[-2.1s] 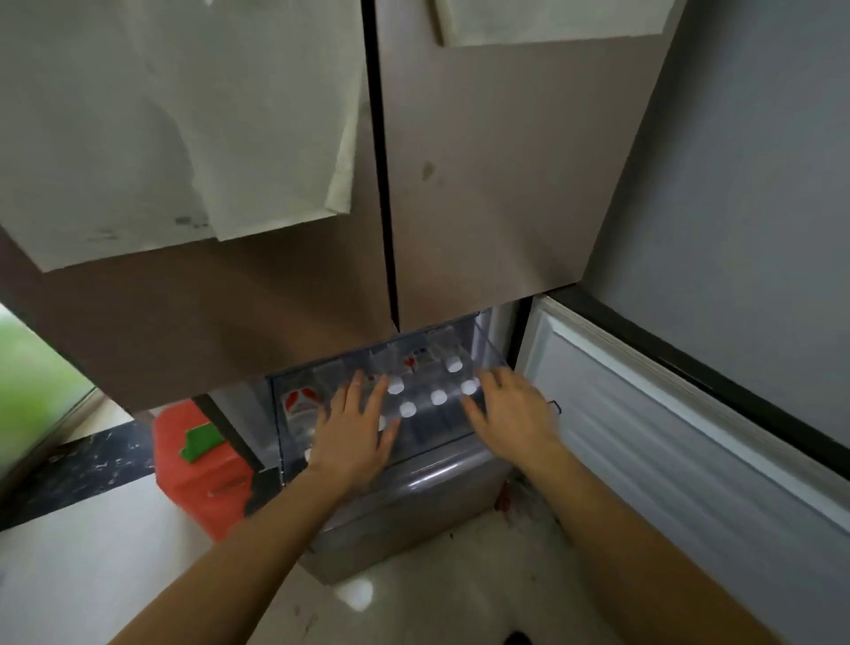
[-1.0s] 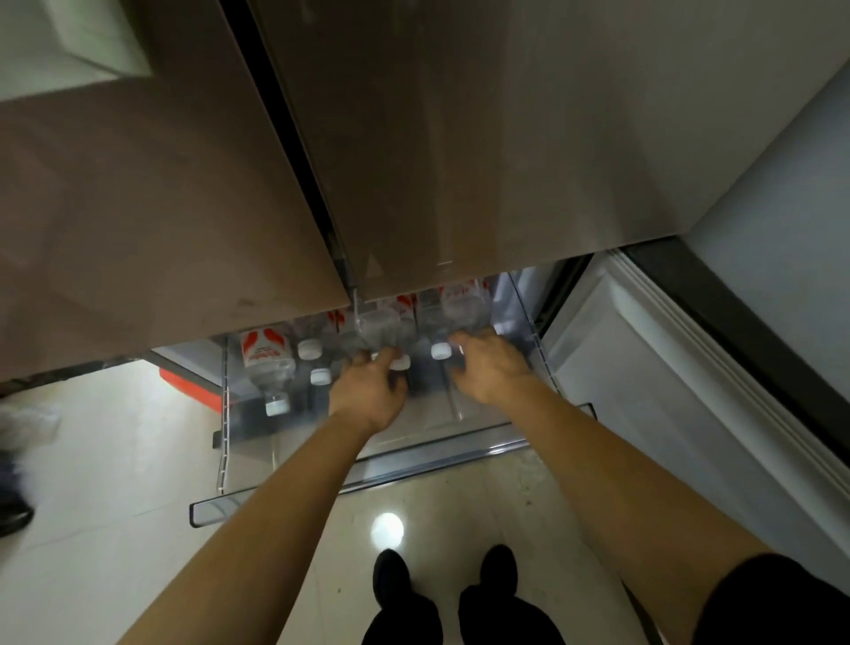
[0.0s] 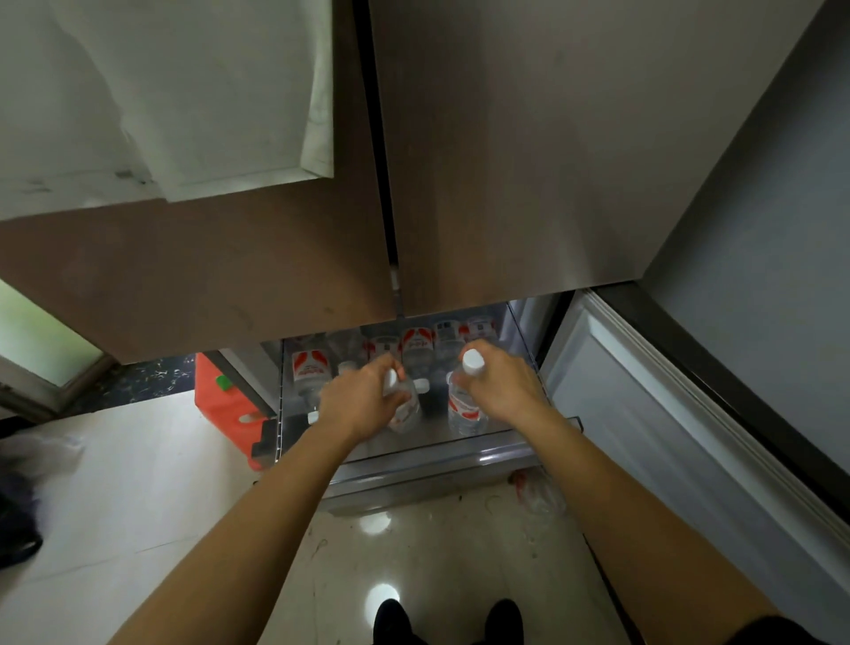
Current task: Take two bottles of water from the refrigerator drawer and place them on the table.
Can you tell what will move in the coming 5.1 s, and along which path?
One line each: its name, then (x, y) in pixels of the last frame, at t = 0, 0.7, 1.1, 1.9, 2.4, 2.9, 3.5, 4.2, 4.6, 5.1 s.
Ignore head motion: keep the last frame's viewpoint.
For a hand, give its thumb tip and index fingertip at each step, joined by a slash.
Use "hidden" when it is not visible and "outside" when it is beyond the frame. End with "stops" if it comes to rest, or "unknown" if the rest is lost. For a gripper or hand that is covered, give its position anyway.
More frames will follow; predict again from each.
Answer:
clear water bottle with red label: (400, 400) (393, 392) (356, 407) hidden hidden hidden hidden hidden hidden hidden
clear water bottle with red label: (466, 391) (473, 398) (446, 391) outside hidden hidden hidden hidden hidden hidden
left hand: (410, 389)/(398, 376) (416, 405)/(384, 371) (383, 415)/(339, 379) unknown
right hand: (454, 372)/(463, 358) (454, 409)/(483, 371) (432, 414)/(455, 364) outside unknown

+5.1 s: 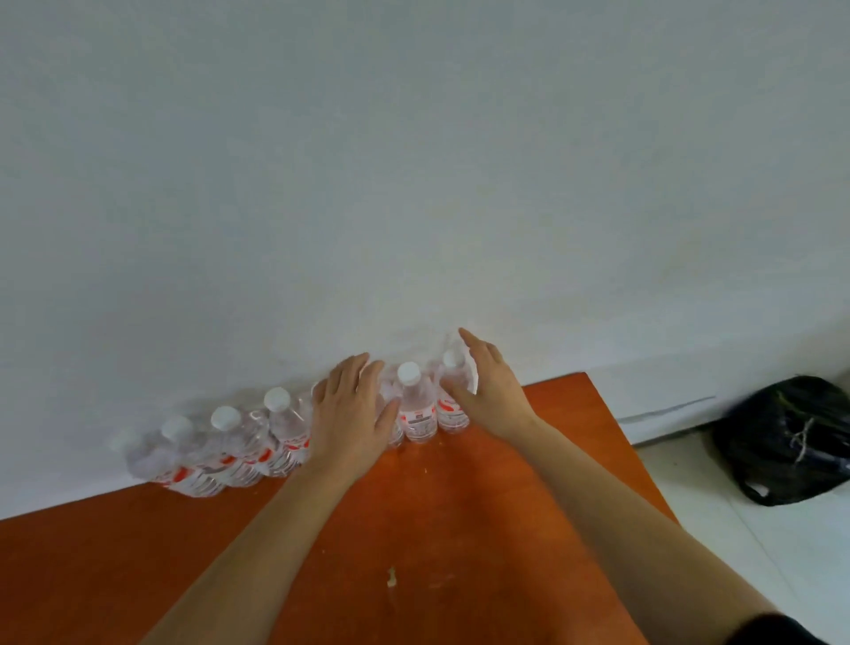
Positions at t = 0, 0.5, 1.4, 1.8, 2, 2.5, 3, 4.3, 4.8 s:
left hand: (395, 398)/(377, 365) (474, 445)/(446, 357) unknown
right hand: (444, 378)/(464, 330) (618, 474)/(663, 400) unknown

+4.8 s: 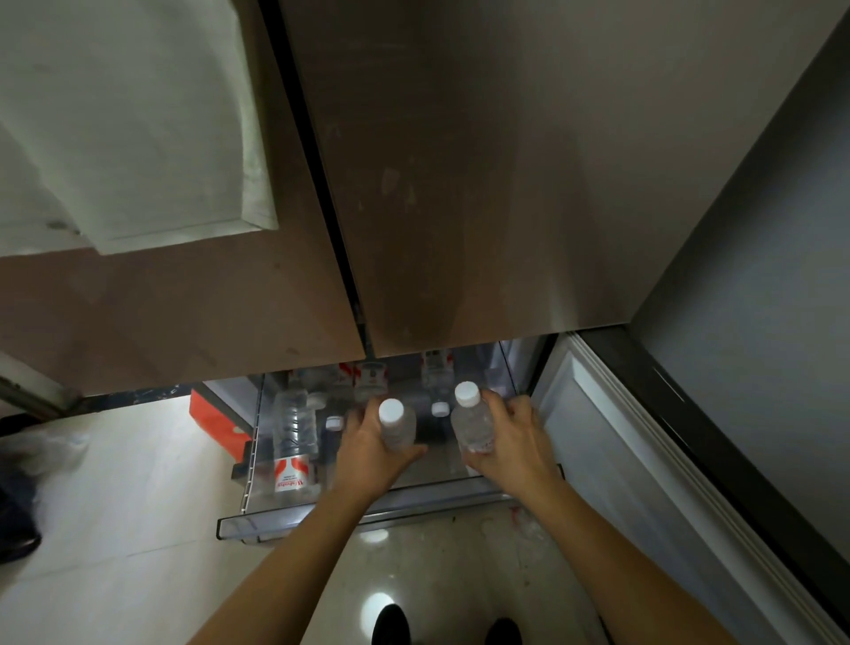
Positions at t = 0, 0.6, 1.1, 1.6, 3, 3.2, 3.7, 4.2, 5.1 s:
clear water bottle with red label: (396, 427) (366, 416) (91, 537) hidden hidden hidden hidden hidden hidden
clear water bottle with red label: (471, 423) (437, 411) (197, 523) hidden hidden hidden hidden hidden hidden
left hand: (427, 449)/(390, 404) (391, 437)/(360, 389) (164, 546)/(50, 505) unknown
right hand: (460, 458)/(480, 392) (419, 442)/(433, 383) (210, 552)/(187, 451) unknown

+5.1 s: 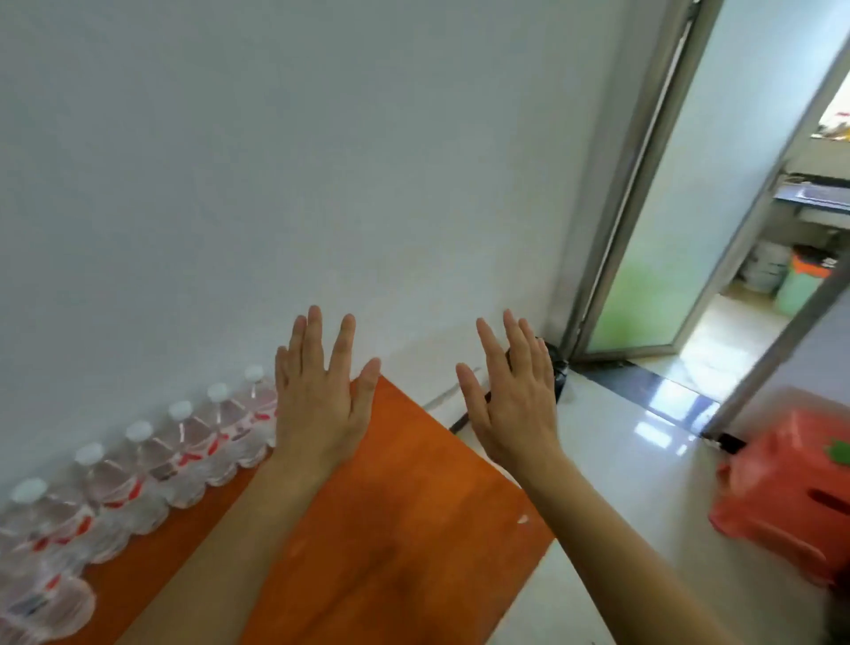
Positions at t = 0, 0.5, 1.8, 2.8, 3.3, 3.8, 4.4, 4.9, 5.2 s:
left hand: (371, 361)/(347, 315) outside outside outside outside outside outside outside outside
right hand: (465, 364)/(485, 319) outside outside outside outside outside outside outside outside

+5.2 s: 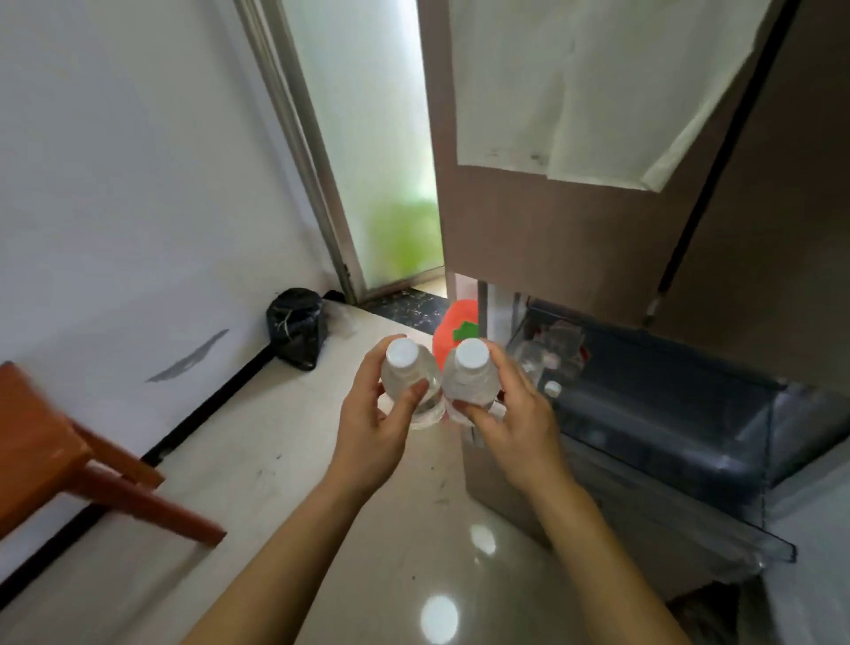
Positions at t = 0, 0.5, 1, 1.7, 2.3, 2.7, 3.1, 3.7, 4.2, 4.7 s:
clear water bottle with red label: (412, 380) outside outside outside outside outside outside outside hidden hidden
clear water bottle with red label: (470, 380) outside outside outside outside outside outside outside hidden hidden
left hand: (421, 382)/(407, 341) outside outside outside outside outside outside outside outside outside
right hand: (448, 397)/(478, 339) outside outside outside outside outside outside outside outside outside

